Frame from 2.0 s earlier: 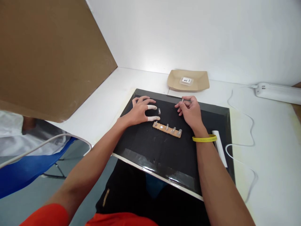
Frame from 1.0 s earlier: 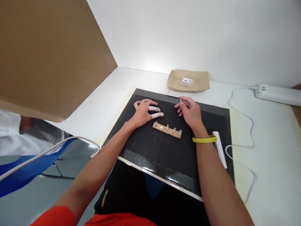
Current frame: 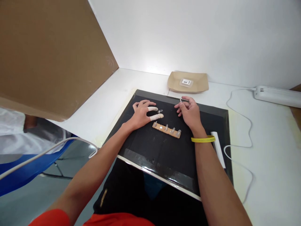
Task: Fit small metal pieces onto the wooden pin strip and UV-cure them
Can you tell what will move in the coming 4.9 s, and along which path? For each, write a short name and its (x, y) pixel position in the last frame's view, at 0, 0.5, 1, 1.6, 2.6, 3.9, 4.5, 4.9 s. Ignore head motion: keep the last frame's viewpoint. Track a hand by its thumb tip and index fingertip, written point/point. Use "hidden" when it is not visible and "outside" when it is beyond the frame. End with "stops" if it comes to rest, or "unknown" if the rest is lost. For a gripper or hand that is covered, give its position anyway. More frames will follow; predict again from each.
left hand: (161, 116)/(158, 112) (155, 110)/(163, 105) (158, 112)/(164, 109) (158, 112)/(162, 112) (158, 112)/(158, 112) (160, 116)/(158, 108) stops

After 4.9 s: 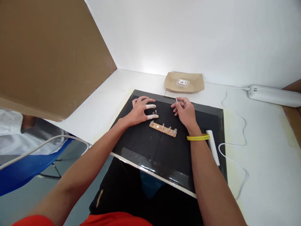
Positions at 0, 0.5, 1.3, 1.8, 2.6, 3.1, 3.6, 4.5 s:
left hand: (157, 116)/(156, 110) (152, 115)/(150, 114) (159, 110)/(157, 111) (159, 111)/(156, 111) (160, 109)/(157, 110) (160, 110)/(158, 112) stops

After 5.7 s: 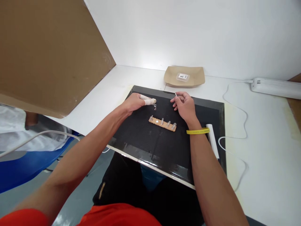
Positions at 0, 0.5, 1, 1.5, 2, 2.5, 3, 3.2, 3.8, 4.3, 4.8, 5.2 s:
small metal piece with clear tip: (155, 107) (156, 107) (156, 107) (156, 107) (156, 107) (156, 108) (156, 111) (157, 112) (158, 116) (157, 120) stops
left hand: (160, 101)/(155, 101) (162, 105)/(156, 104) (163, 105)/(155, 105) (160, 104)/(153, 105) (158, 101)/(155, 103) (158, 100)/(153, 106) (157, 108)/(154, 103) (162, 108)/(153, 109) (157, 116)/(156, 118) (154, 118)/(154, 123) (155, 121)/(157, 119) (148, 107)/(150, 105)

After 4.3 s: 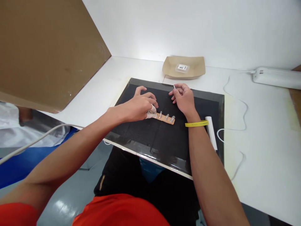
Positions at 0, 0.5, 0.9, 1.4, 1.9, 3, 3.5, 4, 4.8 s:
left hand: (151, 111)/(151, 117) (153, 114)/(155, 113) (145, 100)/(147, 98) (150, 98)/(149, 99) (146, 102)/(144, 106) (155, 111)/(153, 115) (154, 112)/(153, 113) (156, 114)/(154, 112) (156, 114)/(154, 113)

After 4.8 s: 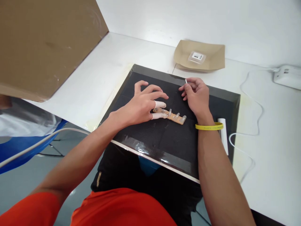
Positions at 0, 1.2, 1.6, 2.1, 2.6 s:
left hand: (164, 111)/(162, 110) (158, 73)/(157, 62) (157, 65)/(156, 59) (159, 66)/(159, 58) (155, 68)/(157, 63)
right hand: (182, 82)/(185, 80) (182, 86)/(182, 81) (182, 80)/(183, 83) (186, 76)/(183, 82) (192, 76)/(185, 81)

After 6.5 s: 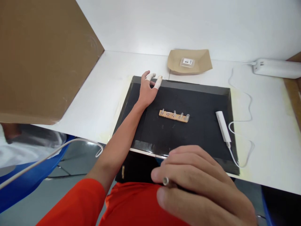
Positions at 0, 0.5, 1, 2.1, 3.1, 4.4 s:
small metal piece with clear tip: (162, 112) (162, 112) (162, 112) (162, 113) (173, 138) (174, 139)
thin metal applicator tool: (169, 183) (170, 148) (190, 147) (183, 149) (190, 140) (189, 137)
left hand: (161, 78)/(156, 75) (162, 72)/(161, 74) (161, 120)/(162, 108) (160, 112)/(162, 115) (174, 137)/(174, 138) (174, 137)/(175, 138)
right hand: (154, 202)/(161, 204) (165, 161)/(161, 156) (187, 153)/(183, 151) (182, 154)/(179, 152) (187, 145)/(182, 141) (184, 143)/(182, 140)

